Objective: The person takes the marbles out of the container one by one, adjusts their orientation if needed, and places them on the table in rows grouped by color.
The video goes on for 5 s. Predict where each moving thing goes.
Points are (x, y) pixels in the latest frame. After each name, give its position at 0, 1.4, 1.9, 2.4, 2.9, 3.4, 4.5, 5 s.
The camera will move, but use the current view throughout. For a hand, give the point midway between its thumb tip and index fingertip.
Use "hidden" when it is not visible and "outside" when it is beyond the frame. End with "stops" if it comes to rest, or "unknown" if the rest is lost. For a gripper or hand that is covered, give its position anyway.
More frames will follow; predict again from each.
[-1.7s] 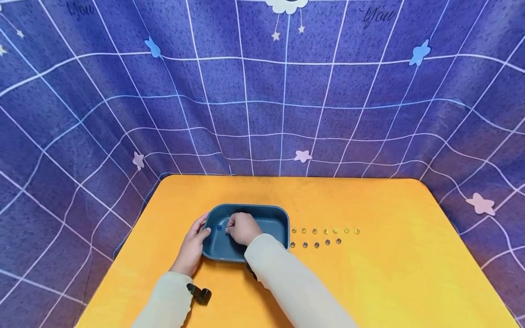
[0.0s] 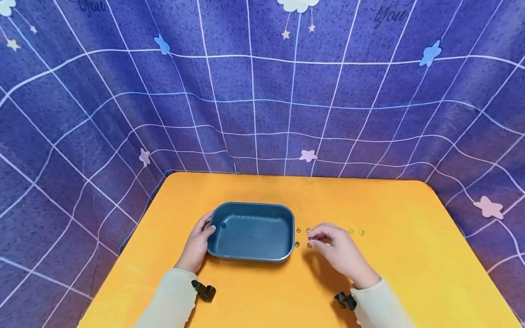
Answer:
dark blue glass marble: (311, 239) (350, 242) (351, 240) (352, 239) hidden hidden (353, 241) (353, 241)
right hand: (303, 238) (344, 243) (345, 242) (345, 242) (344, 237) (308, 229) (227, 246) (223, 230)

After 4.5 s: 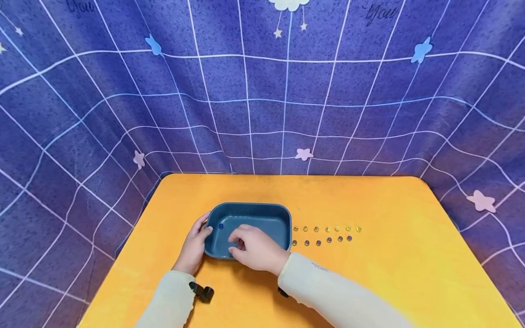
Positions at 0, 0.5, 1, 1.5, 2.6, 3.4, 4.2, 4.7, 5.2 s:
dark blue glass marble: (221, 226) (221, 226) (221, 226) (221, 226) hidden (219, 236) (239, 232) (267, 228) (301, 228)
right hand: (224, 247) (220, 231) (221, 226) (220, 227) (214, 233) (213, 239) (231, 235) (259, 230) (293, 230)

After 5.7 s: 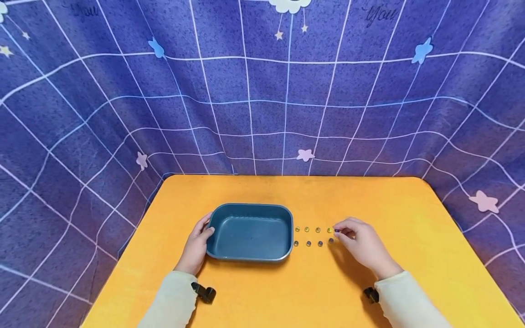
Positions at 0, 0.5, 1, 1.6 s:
dark blue glass marble: (337, 231) (365, 231) (361, 238) (361, 237)
right hand: (329, 231) (356, 231) (354, 240) (354, 240)

